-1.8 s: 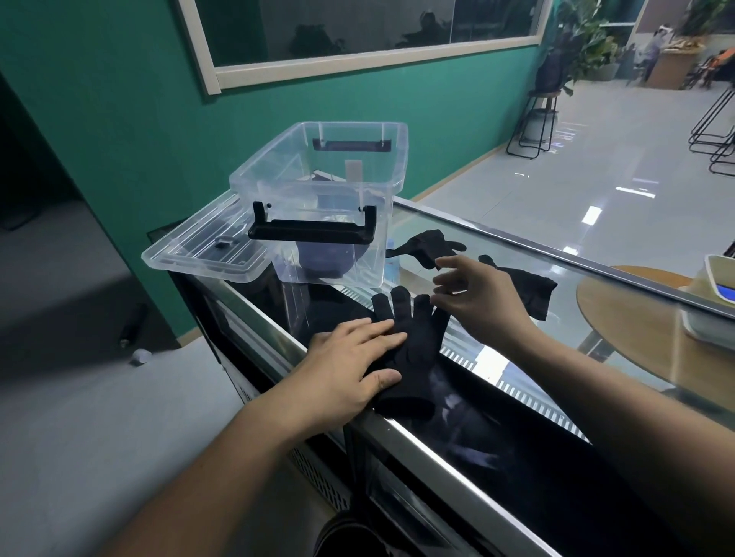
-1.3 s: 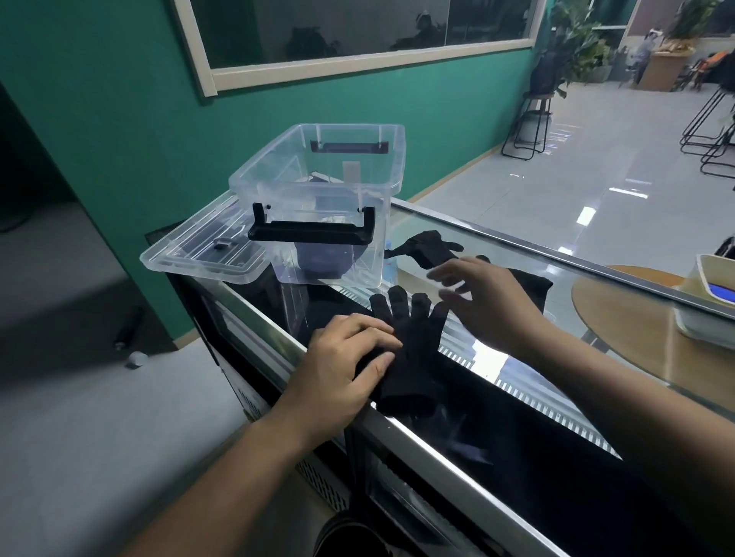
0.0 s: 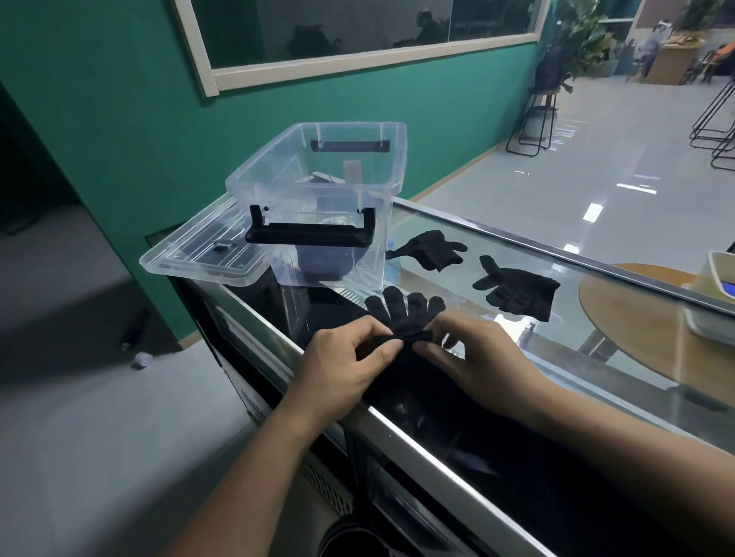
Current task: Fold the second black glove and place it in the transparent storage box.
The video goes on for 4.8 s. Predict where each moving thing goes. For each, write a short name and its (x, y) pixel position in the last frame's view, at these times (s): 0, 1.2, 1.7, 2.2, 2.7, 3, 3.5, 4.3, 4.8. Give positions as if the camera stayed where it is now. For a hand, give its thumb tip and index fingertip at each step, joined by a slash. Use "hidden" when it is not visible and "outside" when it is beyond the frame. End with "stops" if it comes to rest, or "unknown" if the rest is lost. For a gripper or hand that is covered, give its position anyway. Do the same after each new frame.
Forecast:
black glove: (405, 322) (401, 333) (403, 340) (403, 339) (404, 338) (403, 336) (406, 336) (347, 152) (317, 193)
left hand: (397, 342)/(393, 346) (386, 341)/(388, 338) (378, 339)/(384, 325) (394, 358)/(393, 326) (382, 327)/(381, 324) (378, 331)/(379, 323) (385, 349)/(393, 314) (325, 163)/(336, 135) (309, 176)/(317, 165)
right hand: (422, 344)/(435, 349) (419, 345)/(417, 333) (424, 340)/(425, 326) (421, 362)/(414, 336) (423, 331)/(432, 315) (428, 337)/(434, 336) (421, 354)/(405, 322) (368, 164)/(361, 147) (336, 176)/(335, 170)

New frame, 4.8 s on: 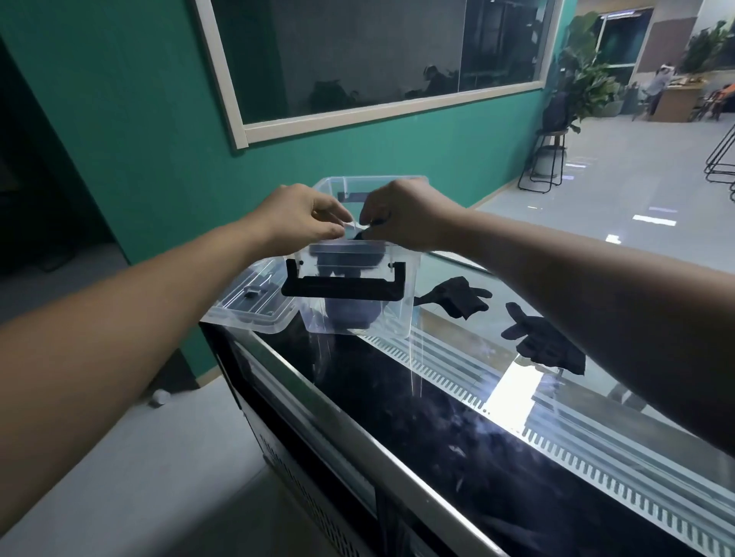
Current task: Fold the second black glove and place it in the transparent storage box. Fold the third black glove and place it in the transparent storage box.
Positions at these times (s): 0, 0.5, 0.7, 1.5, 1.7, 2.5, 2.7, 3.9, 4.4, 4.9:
black glove: (350, 249) (352, 271) hidden hidden hidden hidden hidden hidden hidden hidden
black glove: (457, 296) (457, 296) (457, 296) (457, 296) (456, 294) (464, 354) (464, 367) (494, 390) (496, 403) (495, 421)
left hand: (342, 232)/(349, 222) (361, 212)/(361, 211) (403, 242)/(404, 236) (468, 334)/(469, 319) (468, 326)/(471, 301) (445, 373)/(447, 367) (434, 375)/(441, 373) (469, 413)/(466, 419) (469, 424)/(472, 417) (464, 402)/(462, 405)
right hand: (368, 233)/(366, 227) (414, 219)/(404, 222) (459, 247)/(448, 243) (522, 355)/(526, 343) (521, 351)/(526, 342) (524, 349)/(525, 343) (514, 348)/(515, 342) (527, 301)/(497, 308) (560, 331)/(554, 316) (559, 315)/(557, 313)

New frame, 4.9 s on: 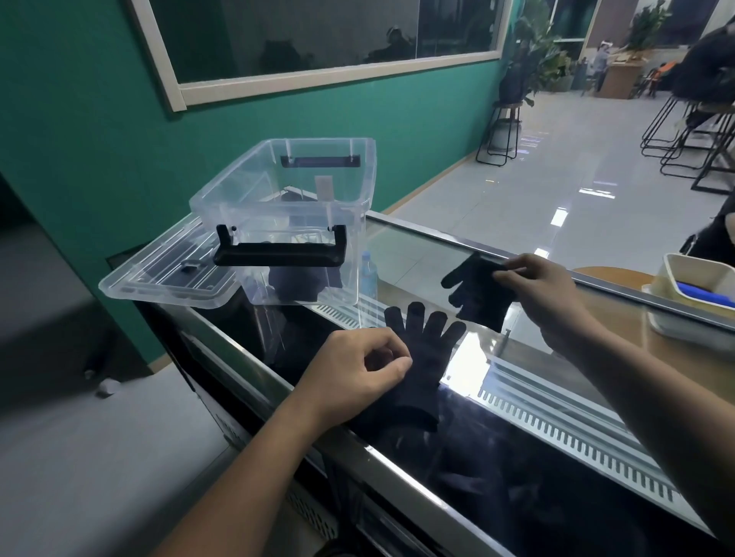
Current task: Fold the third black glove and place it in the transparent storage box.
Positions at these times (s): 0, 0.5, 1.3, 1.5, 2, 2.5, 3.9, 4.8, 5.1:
black glove: (421, 362) (421, 362) (421, 362) (421, 362) (421, 362) (421, 362) (426, 373) (425, 371) (400, 358)
black glove: (483, 292) (425, 303) (400, 329) (399, 330) (410, 345) (419, 347) (424, 355) (422, 355) (398, 343)
left hand: (406, 363)/(405, 366) (405, 333)/(395, 325) (395, 334)/(381, 341) (394, 339)/(383, 340) (387, 342)/(374, 342) (395, 346)/(390, 344) (425, 412)/(424, 401) (422, 419)/(422, 400) (409, 394)/(408, 380)
right hand: (499, 275)/(497, 273) (443, 291)/(444, 293) (383, 384)/(369, 380) (396, 371)/(380, 368) (438, 329)/(436, 293) (464, 302)/(454, 285) (462, 323)/(456, 286) (453, 310)/(456, 282) (425, 344)/(420, 337)

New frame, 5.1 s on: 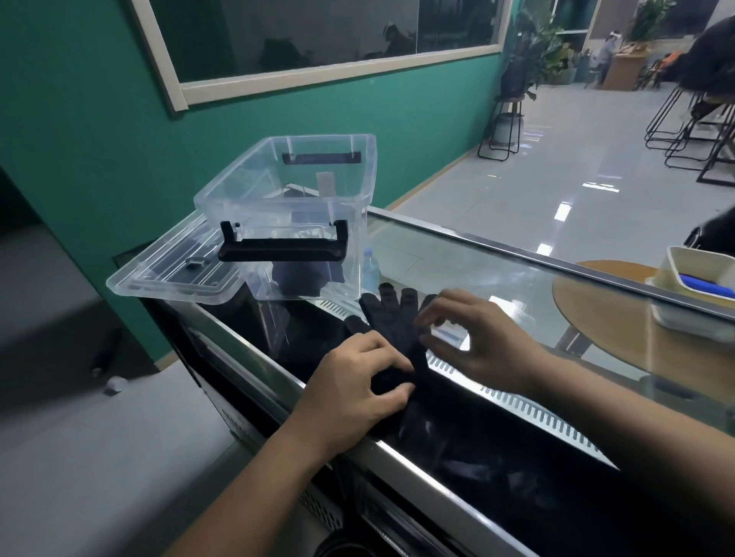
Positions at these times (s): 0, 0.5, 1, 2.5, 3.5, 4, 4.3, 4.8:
black glove: (401, 345) (393, 329) (393, 328) (396, 340) stops
left hand: (412, 384)/(410, 370) (404, 366)/(399, 360) (386, 345)/(384, 339) (380, 339)/(381, 335) (391, 361)/(389, 338) (376, 335)/(373, 333) (374, 341)/(378, 335) (383, 352)/(389, 324)
right hand: (426, 336)/(421, 329) (410, 375)/(404, 356) (406, 346)/(411, 329) (415, 339)/(421, 333) (411, 363)/(408, 342) (408, 335)/(419, 326) (416, 329)/(419, 329) (410, 353)/(402, 329)

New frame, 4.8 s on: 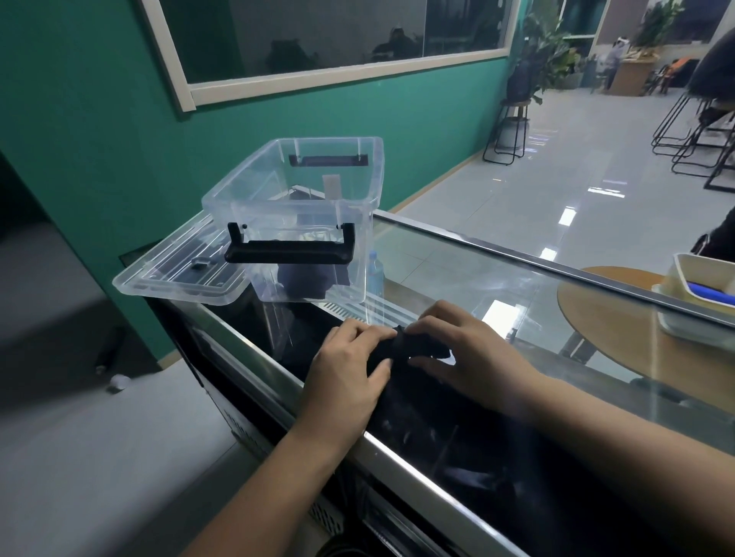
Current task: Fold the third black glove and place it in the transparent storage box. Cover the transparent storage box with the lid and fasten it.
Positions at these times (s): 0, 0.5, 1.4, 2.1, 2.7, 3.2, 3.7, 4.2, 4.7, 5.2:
black glove: (403, 346) (403, 322) (293, 201) hidden hidden hidden hidden hidden hidden hidden
black glove: (403, 345) (403, 321) (293, 198) hidden hidden hidden hidden hidden hidden hidden
transparent plastic lid: (193, 262) (193, 262) (193, 262) (193, 262) (193, 262) (182, 257) (137, 254) (33, 193) (154, 96) (249, 121)
left hand: (387, 357)/(394, 328) (383, 329)/(392, 302) (273, 186)/(279, 180) (177, 202)/(184, 205) (161, 293)/(156, 307) (165, 287)/(167, 304) (91, 287)/(88, 296) (22, 219)/(2, 227) (138, 166)/(102, 145) (241, 183)/(242, 155)
right hand: (415, 359)/(407, 334) (417, 334)/(406, 311) (307, 194)/(304, 188) (242, 170)/(235, 181) (196, 314)/(199, 320) (216, 331)/(211, 331) (213, 316)/(202, 319) (101, 200)/(99, 200) (208, 21)/(220, 84) (316, 101)/(343, 119)

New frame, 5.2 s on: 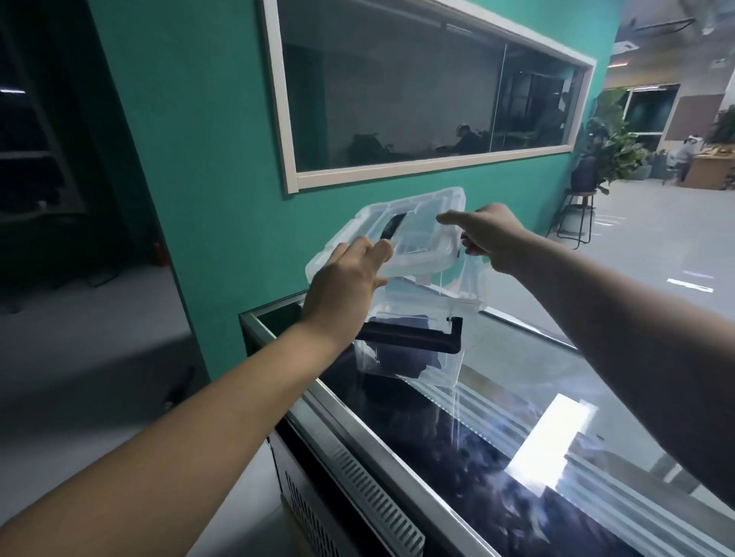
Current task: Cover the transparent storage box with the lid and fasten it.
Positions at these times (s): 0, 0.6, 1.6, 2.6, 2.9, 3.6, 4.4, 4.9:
transparent plastic lid: (392, 233) (413, 253) (404, 262) (376, 264) stops
transparent storage box: (416, 315) (416, 315) (405, 317) (378, 318) stops
left hand: (377, 278)/(385, 259) (417, 294)/(408, 273) (355, 271)/(345, 279) (271, 275)/(280, 286) (297, 271)/(288, 266) (293, 273)/(287, 262) (350, 264)/(345, 284) (347, 264)/(351, 280)
right hand: (438, 217)/(459, 232) (468, 249)/(487, 264) (428, 278)/(438, 297) (355, 283)/(349, 309) (356, 283)/(350, 308) (377, 280)/(369, 315) (489, 272)/(473, 291) (454, 262)/(451, 269)

